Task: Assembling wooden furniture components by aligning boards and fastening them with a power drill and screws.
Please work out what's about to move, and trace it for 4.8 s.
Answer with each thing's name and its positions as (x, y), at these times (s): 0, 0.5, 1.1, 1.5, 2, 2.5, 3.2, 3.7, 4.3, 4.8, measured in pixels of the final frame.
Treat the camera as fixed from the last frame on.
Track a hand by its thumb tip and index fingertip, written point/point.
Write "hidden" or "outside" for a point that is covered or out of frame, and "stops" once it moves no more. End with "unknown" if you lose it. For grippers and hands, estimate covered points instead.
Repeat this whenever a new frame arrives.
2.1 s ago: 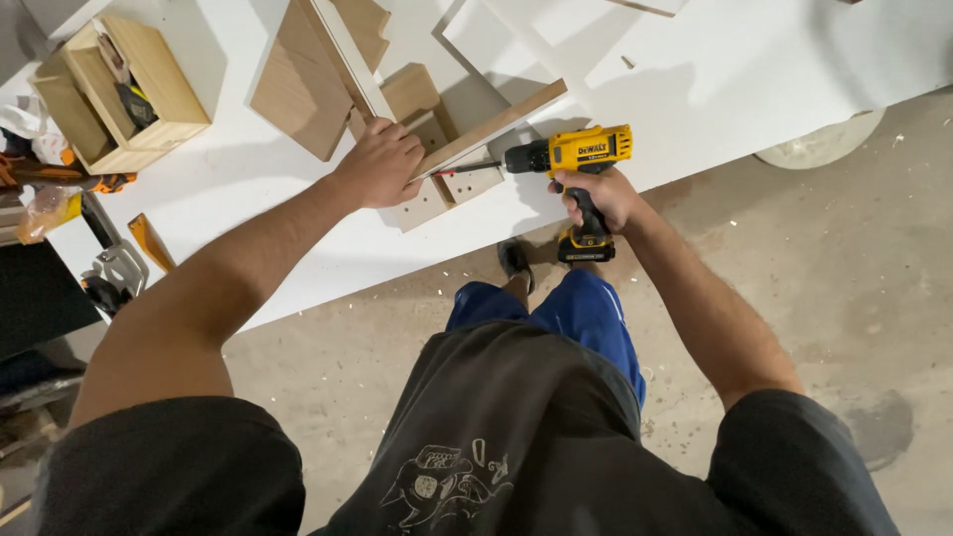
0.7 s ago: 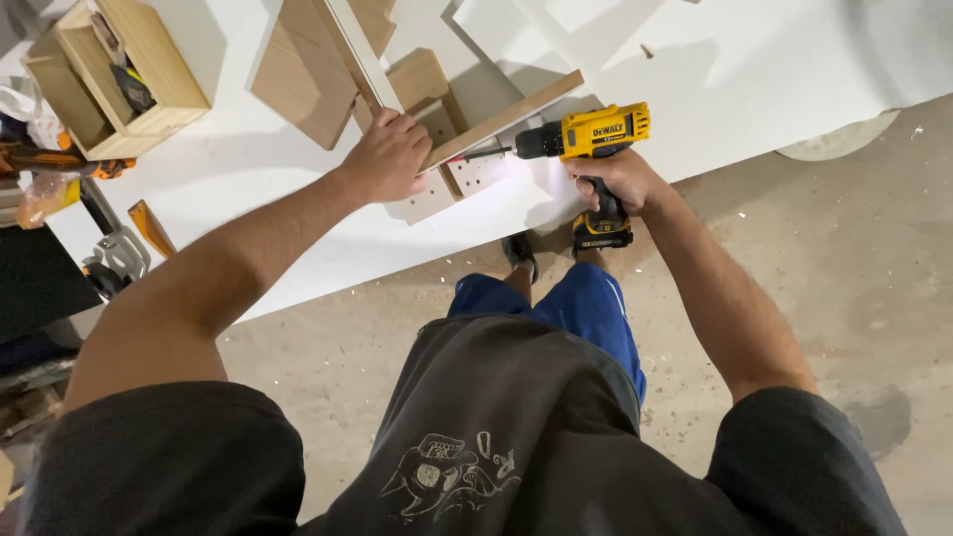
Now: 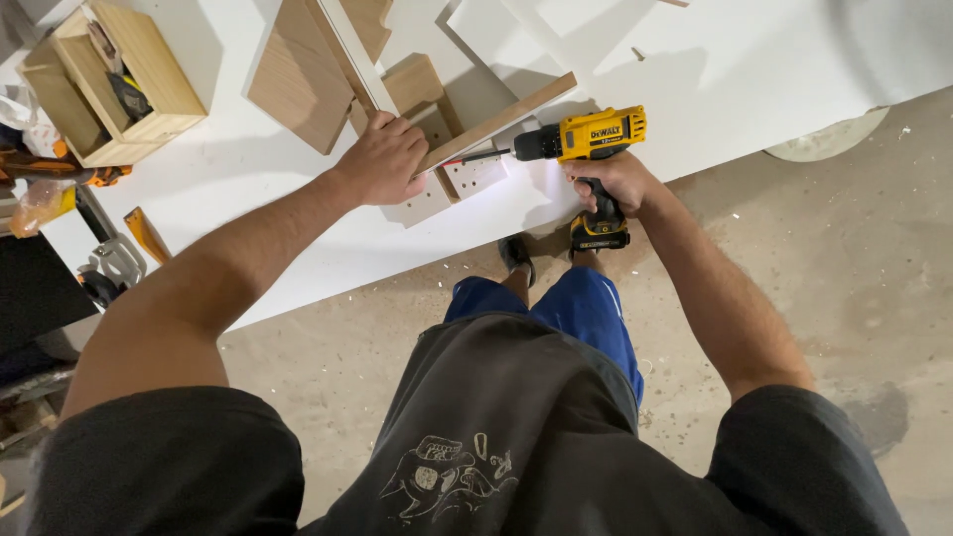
yellow DeWalt cordless drill: (596, 141) (595, 141) (595, 139) (593, 139) (592, 138) (601, 211) (736, 337) (804, 316) (689, 287) (643, 301)
L-shaped board assembly: (436, 156) (436, 156) (437, 155) (437, 154) (436, 154) (431, 157) (402, 166) stops
small screw: (637, 54) (637, 54) (637, 54) (637, 54) (637, 54) (637, 54) (664, 63) (689, 71) (450, 279) (426, 319)
left hand: (420, 173)/(413, 158) (421, 174)/(411, 157) (417, 169)/(412, 158) (415, 167)/(413, 156) (418, 171)/(412, 155) (423, 172)/(413, 148) (633, 53)/(625, 60) (672, 100)/(687, 69) (458, 279)/(455, 265) (432, 317)/(437, 310)
right hand: (563, 167)/(570, 176) (563, 170)/(567, 168) (557, 165)/(569, 174) (556, 165)/(567, 175) (557, 165)/(565, 170) (564, 228)/(570, 234) (694, 319)/(674, 331) (741, 305)/(726, 320) (621, 307)/(651, 315) (598, 322)/(604, 329)

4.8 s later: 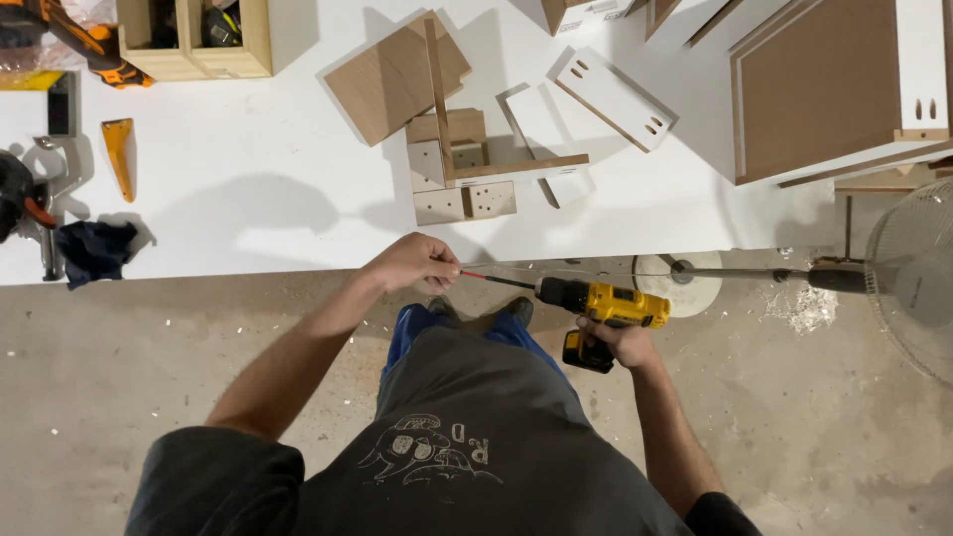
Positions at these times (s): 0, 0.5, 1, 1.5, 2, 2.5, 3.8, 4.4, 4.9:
yellow DeWalt cordless drill: (614, 307) (605, 244) (597, 222) (598, 205) (594, 203) (595, 201) (583, 221) (581, 309) (623, 294)
small screw: (454, 270) (483, 194) (474, 182) (476, 179) hidden hidden hidden hidden hidden
left hand: (457, 272)/(457, 272) (445, 192)/(450, 171) (452, 185)/(446, 170) (451, 186)/(446, 171) (449, 183)/(452, 171) (447, 185)/(451, 171) (452, 186)/(450, 172) (453, 182)/(459, 157) (453, 179)/(433, 122)
right hand: (574, 321)/(578, 328) (574, 251)/(578, 261) (571, 231)/(564, 234) (571, 216)/(568, 221) (566, 214)/(566, 224) (566, 210)/(570, 220) (556, 231)/(555, 238) (556, 300)/(547, 315) (592, 281)/(572, 292)

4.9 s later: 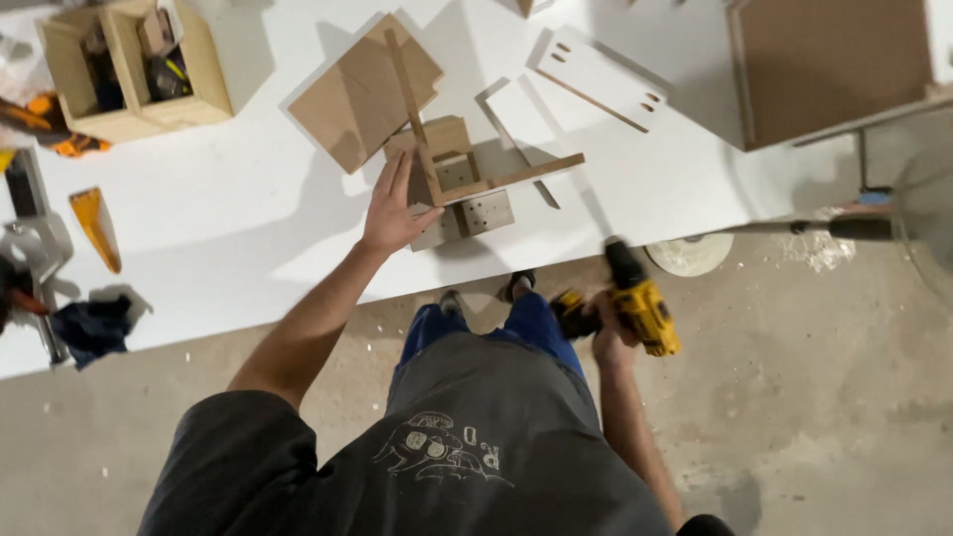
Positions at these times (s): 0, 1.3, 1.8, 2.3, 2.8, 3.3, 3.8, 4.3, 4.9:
yellow DeWalt cordless drill: (634, 305) (644, 121) (657, 153) (559, 281) (544, 329) (582, 287) (602, 219) (599, 209) (605, 200)
left hand: (440, 205)/(408, 151) (409, 189)/(390, 177) (412, 189)/(391, 171) (511, 289)/(531, 240) (493, 318)/(514, 304) (503, 276)/(500, 227) (427, 189)/(433, 184) (428, 184)/(430, 184) (442, 184)/(434, 184)
right hand: (600, 295)/(581, 308) (605, 127)/(604, 134) (625, 151)/(629, 148) (552, 273)/(563, 273) (528, 336)/(534, 335) (550, 308)/(554, 314) (572, 233)/(575, 235) (570, 223)/(572, 228) (577, 218)/(577, 219)

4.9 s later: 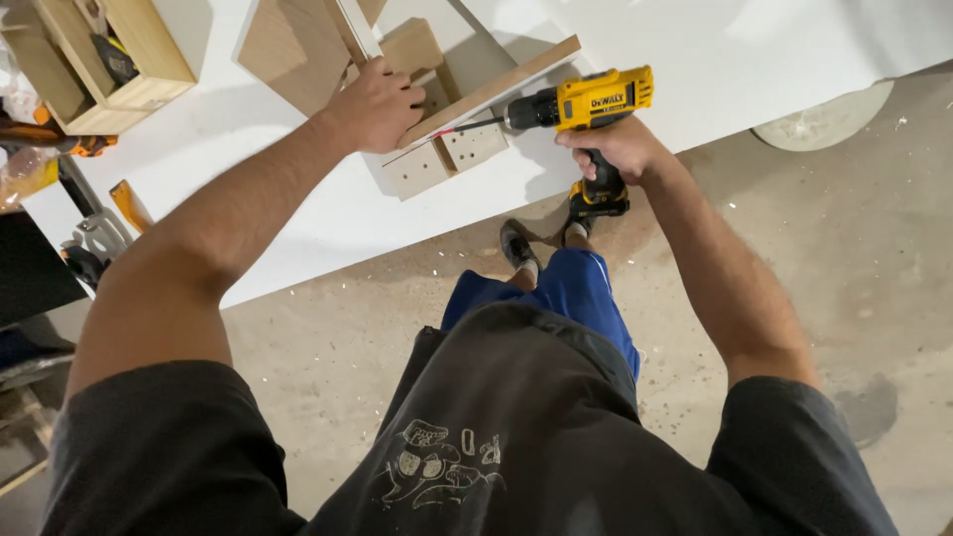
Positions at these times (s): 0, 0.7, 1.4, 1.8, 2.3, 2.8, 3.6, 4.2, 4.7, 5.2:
yellow DeWalt cordless drill: (596, 109) (591, 138) (593, 123) (594, 115) (592, 120) (601, 165) (593, 116) (593, 112) (582, 219) (683, 228)
left hand: (403, 122)/(396, 123) (396, 125)/(395, 128) (394, 118)/(393, 126) (391, 117)/(393, 126) (407, 119)/(393, 128) (390, 123)/(388, 129) (394, 122)/(391, 130) (397, 120)/(392, 130) (396, 127)/(393, 131) (426, 143)/(413, 126)
right hand: (559, 142)/(562, 141) (552, 165)/(560, 166) (556, 148)/(562, 156) (556, 145)/(565, 152) (554, 149)/(562, 152) (561, 186)/(564, 190) (556, 148)/(563, 153) (557, 147)/(563, 148) (546, 229)/(556, 229) (640, 223)/(651, 222)

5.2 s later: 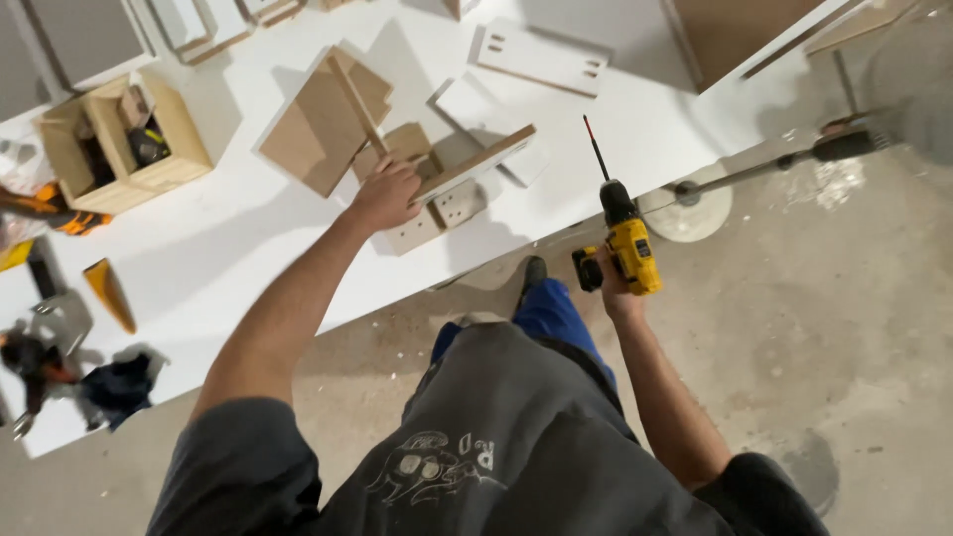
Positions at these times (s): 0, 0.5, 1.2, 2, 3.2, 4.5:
yellow DeWalt cordless drill: (628, 250) (612, 119) (575, 67) (578, 72) (608, 95) (599, 93)
left hand: (423, 205)/(412, 194) (424, 207)/(415, 196) (415, 217)/(381, 200) (417, 216)/(385, 197) (398, 203)/(369, 182) (401, 168)/(399, 178)
right hand: (597, 250)/(604, 251) (586, 134)/(593, 135) (559, 116)/(569, 87) (562, 131)/(576, 110) (570, 127)/(589, 133) (426, 191)/(437, 181)

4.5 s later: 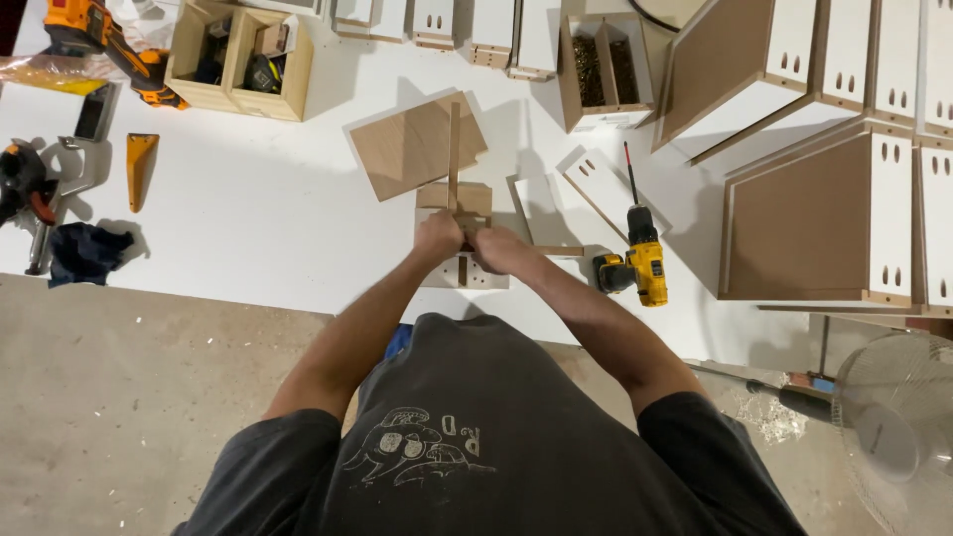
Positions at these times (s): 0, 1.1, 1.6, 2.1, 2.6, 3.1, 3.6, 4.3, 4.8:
L-shaped board assembly: (457, 246) (460, 248) (458, 247) (458, 247) (418, 219) (352, 232) (347, 237) (355, 231) (355, 239)
wooden corner jig block: (460, 243) (463, 246) (461, 246) (460, 246) (455, 235) (451, 243) (463, 273) (471, 270) (471, 265)
left hand: (459, 226)/(451, 231) (464, 224)/(453, 223) (462, 209)/(445, 213) (460, 201)/(451, 209) (424, 171)/(420, 175) (338, 189)/(336, 197) (338, 197)/(332, 199) (357, 189)/(351, 190) (361, 200)/(353, 199)
right hand: (467, 255)/(480, 252) (465, 257)/(480, 257) (468, 257)/(468, 242) (466, 258)/(471, 251) (453, 266)/(446, 250) (483, 293)/(467, 255) (510, 273)/(494, 257) (503, 301)/(480, 283) (502, 310)/(484, 272)

